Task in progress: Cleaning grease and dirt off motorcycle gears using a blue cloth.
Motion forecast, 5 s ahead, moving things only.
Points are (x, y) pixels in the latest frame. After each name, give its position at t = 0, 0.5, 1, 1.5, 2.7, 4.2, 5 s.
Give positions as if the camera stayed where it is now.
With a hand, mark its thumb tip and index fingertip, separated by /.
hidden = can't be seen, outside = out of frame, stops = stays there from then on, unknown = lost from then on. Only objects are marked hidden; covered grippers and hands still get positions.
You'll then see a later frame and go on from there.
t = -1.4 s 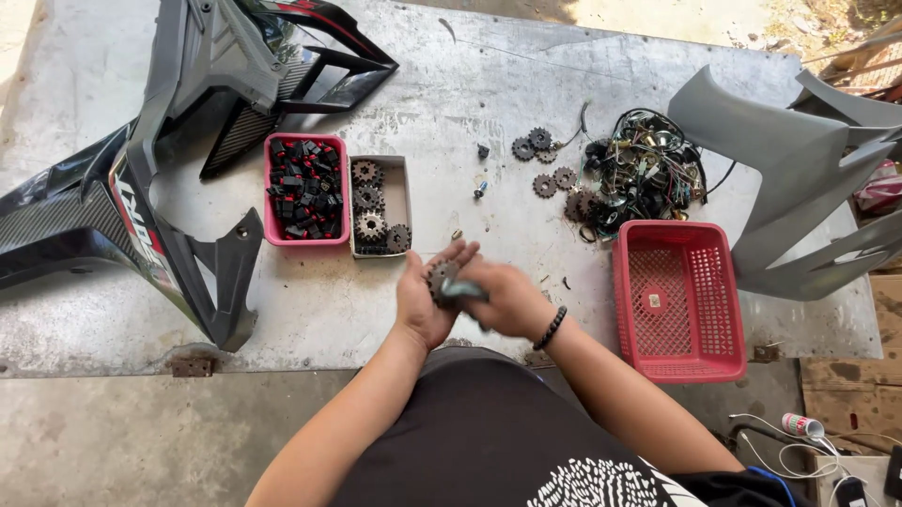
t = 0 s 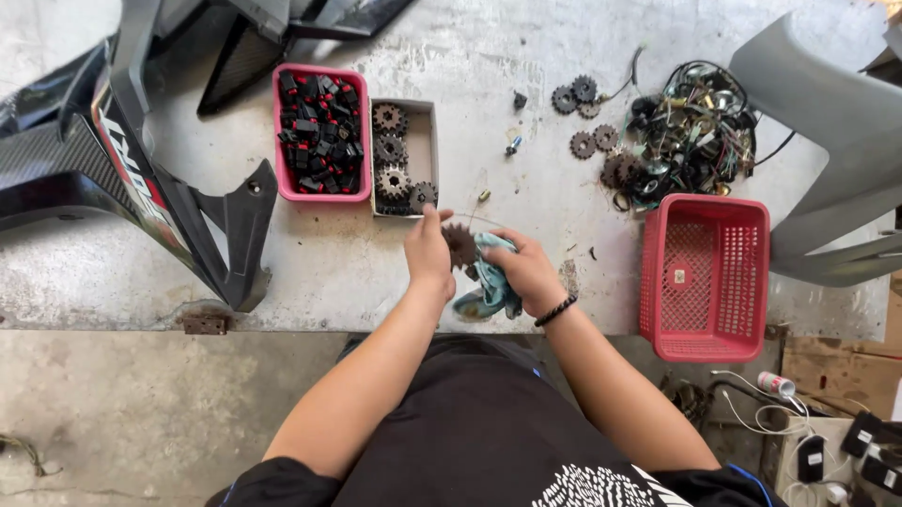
blue cloth: (492, 279) (446, 237) (439, 244) (450, 237) (531, 222) (492, 284) (504, 292)
dark metal sprocket gear: (459, 245) (427, 168) (415, 158) (416, 163) (438, 180) stops
brown metal sprocket gear: (582, 145) (582, 145) (582, 145) (582, 145) hidden hidden (486, 298)
left hand: (429, 205)/(450, 210) (433, 166)/(428, 170) (418, 147)/(419, 161) (422, 153)/(421, 169) (569, 182)/(552, 181) (454, 243)/(519, 235) (458, 258)/(518, 250)
right hand: (483, 254)/(482, 237) (435, 177)/(441, 177) (424, 165)/(434, 169) (434, 167)/(437, 175) (560, 193)/(565, 189) (495, 295)/(488, 275) (505, 299)/(493, 283)

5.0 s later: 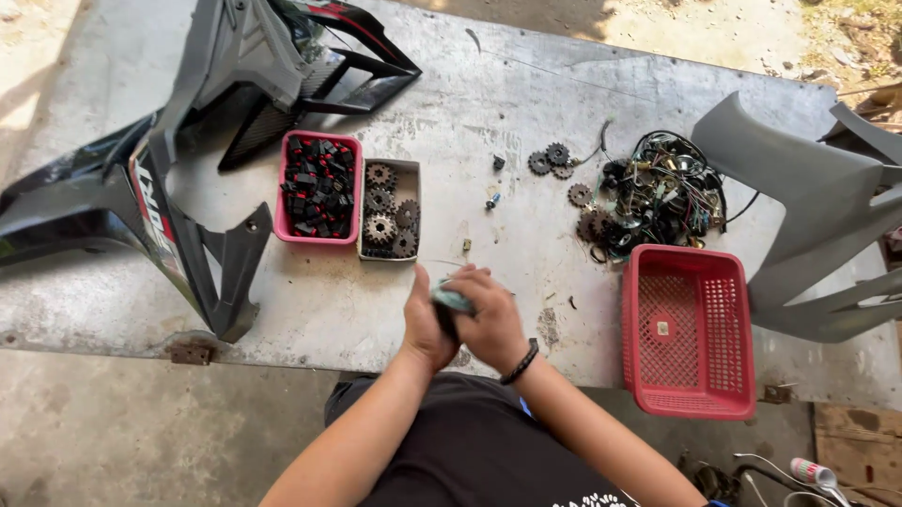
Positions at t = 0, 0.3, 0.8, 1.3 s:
blue cloth: (452, 300) (490, 327) (468, 304) (456, 311)
brown metal sprocket gear: (445, 315) (450, 301) (436, 302) (426, 291)
left hand: (409, 265)/(469, 264) (423, 260)/(449, 261) (403, 257)/(470, 250) (401, 257)/(461, 250)
right hand: (454, 308)/(441, 290) (480, 303)/(478, 294) (461, 298)/(468, 286) (428, 326)/(431, 316)

